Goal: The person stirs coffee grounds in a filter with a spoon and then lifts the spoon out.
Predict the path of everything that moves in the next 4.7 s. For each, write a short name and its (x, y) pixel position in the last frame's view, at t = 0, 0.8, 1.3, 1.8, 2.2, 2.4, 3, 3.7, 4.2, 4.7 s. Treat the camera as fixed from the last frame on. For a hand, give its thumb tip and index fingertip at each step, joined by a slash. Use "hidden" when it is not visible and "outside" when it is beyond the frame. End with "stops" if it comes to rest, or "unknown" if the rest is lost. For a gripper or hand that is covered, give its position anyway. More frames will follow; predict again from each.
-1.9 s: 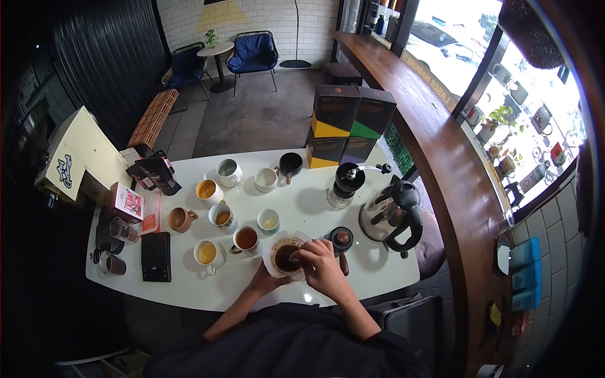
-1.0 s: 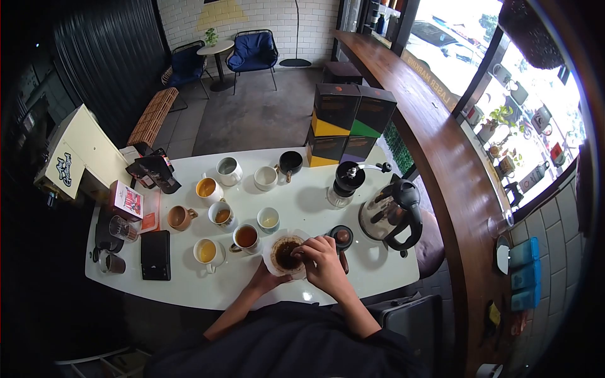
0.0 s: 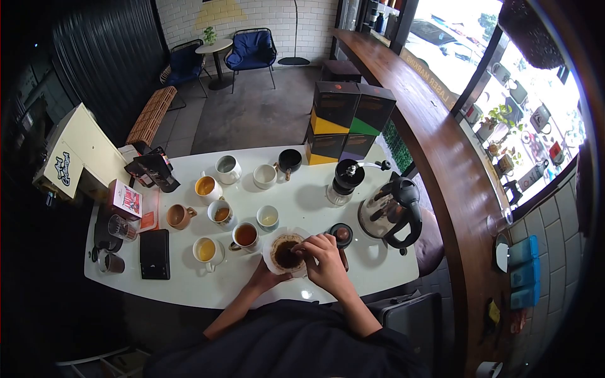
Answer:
small metal spoon: (294, 251) (294, 252) (293, 253) (296, 254) (296, 258) (291, 259) (284, 257) stops
right hand: (301, 255)/(295, 251) (303, 257)/(295, 252) (304, 260)/(294, 254) (305, 260)/(297, 254) (298, 264)/(297, 258) (295, 267)/(292, 261) (290, 263)/(287, 259) stops

